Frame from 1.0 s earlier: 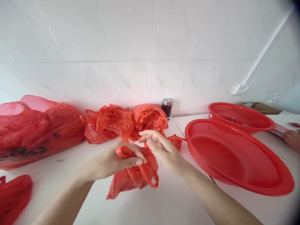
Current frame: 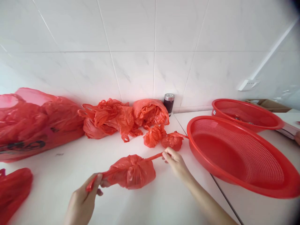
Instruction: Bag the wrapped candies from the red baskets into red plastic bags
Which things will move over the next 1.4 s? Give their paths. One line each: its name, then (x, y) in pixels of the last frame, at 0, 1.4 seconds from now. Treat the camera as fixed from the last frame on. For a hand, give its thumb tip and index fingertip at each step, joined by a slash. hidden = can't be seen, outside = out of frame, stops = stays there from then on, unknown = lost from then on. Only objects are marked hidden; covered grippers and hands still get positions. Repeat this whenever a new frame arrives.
left hand: (103, 171)/(107, 177) (105, 159)/(107, 156)
right hand: (163, 149)/(165, 157) (157, 147)/(153, 147)

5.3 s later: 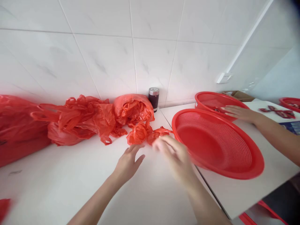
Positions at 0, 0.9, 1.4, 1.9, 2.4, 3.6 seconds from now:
red plastic bag: (160, 135) (135, 168) (138, 156) (133, 164) (135, 161) (134, 167)
left hand: (142, 154)/(144, 146) (104, 160)/(110, 159) (125, 172)/(120, 161) (133, 165)/(134, 170) unknown
right hand: (162, 136)/(159, 133) (161, 155)/(162, 156) (157, 145)/(157, 146) (145, 157)/(145, 148) (148, 158)/(148, 159) (170, 170)/(158, 155)

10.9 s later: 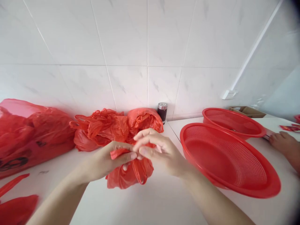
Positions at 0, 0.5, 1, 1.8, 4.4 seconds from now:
red plastic bag: (129, 170) (142, 183) (134, 172) (137, 175) hidden
left hand: (135, 154)/(135, 163) (133, 158)/(139, 152) (113, 178)/(116, 175) (123, 167)/(125, 168) unknown
right hand: (138, 153)/(134, 152) (140, 153)/(138, 158) (162, 154)/(160, 160) (152, 157)/(152, 158) unknown

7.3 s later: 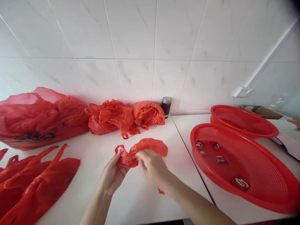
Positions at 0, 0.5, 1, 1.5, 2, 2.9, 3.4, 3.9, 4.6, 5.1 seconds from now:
red plastic bag: (141, 152) (145, 162) (147, 193) (155, 202) (163, 208) (158, 199) (154, 198) (144, 195) (146, 195) (137, 191)
red plastic basket: (244, 166) (244, 166) (238, 166) (186, 146) (182, 147) stops
bunch of wrapped candies: hidden hidden hidden hidden (161, 151) (166, 150) (146, 176) (142, 180) stops
bunch of wrapped candies: hidden hidden hidden hidden hidden (174, 165) (174, 165) (174, 165) (173, 136) (144, 178)
left hand: (121, 152)/(123, 150) (129, 166)/(127, 152) (119, 173)/(121, 160) (130, 179)/(131, 180) (134, 180)/(136, 180) (127, 172)/(129, 168) (131, 168)/(131, 158) (121, 171)/(117, 159) (114, 177)/(116, 175) (104, 172)/(107, 167)
right hand: (145, 159)/(138, 157) (164, 169)/(161, 168) (214, 180)/(211, 175) (174, 136)/(176, 128) (163, 160)/(162, 139) (167, 154)/(164, 148) (153, 168)/(147, 162) (178, 161)/(180, 149) (173, 140)/(171, 137) (148, 192)/(142, 177)

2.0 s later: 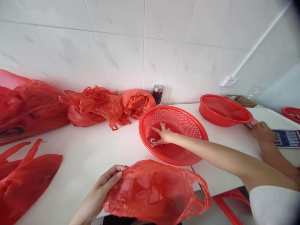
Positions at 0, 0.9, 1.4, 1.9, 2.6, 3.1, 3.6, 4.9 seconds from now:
red plastic bag: (155, 193) (147, 186) (144, 184) (134, 182) (134, 184) (122, 184) (91, 184) (85, 176)
bunch of wrapped candies: (152, 141) (158, 139) (137, 167) (133, 171) (133, 171) (133, 171) hidden hidden
bunch of wrapped candies: hidden (164, 153) (164, 153) (164, 153) (164, 125) (135, 169) hidden hidden
left hand: (123, 172)/(126, 172) (116, 165)/(118, 161) (120, 161)/(120, 151) (109, 165)/(104, 153) (101, 172)/(104, 170) (87, 170)/(91, 163) unknown
right hand: (154, 149)/(154, 129) (158, 143)/(155, 137) (144, 159)/(138, 154) (169, 149)/(170, 137) (165, 129)/(162, 126) (140, 182)/(133, 168) (154, 137)/(153, 139) (95, 142)/(98, 137)

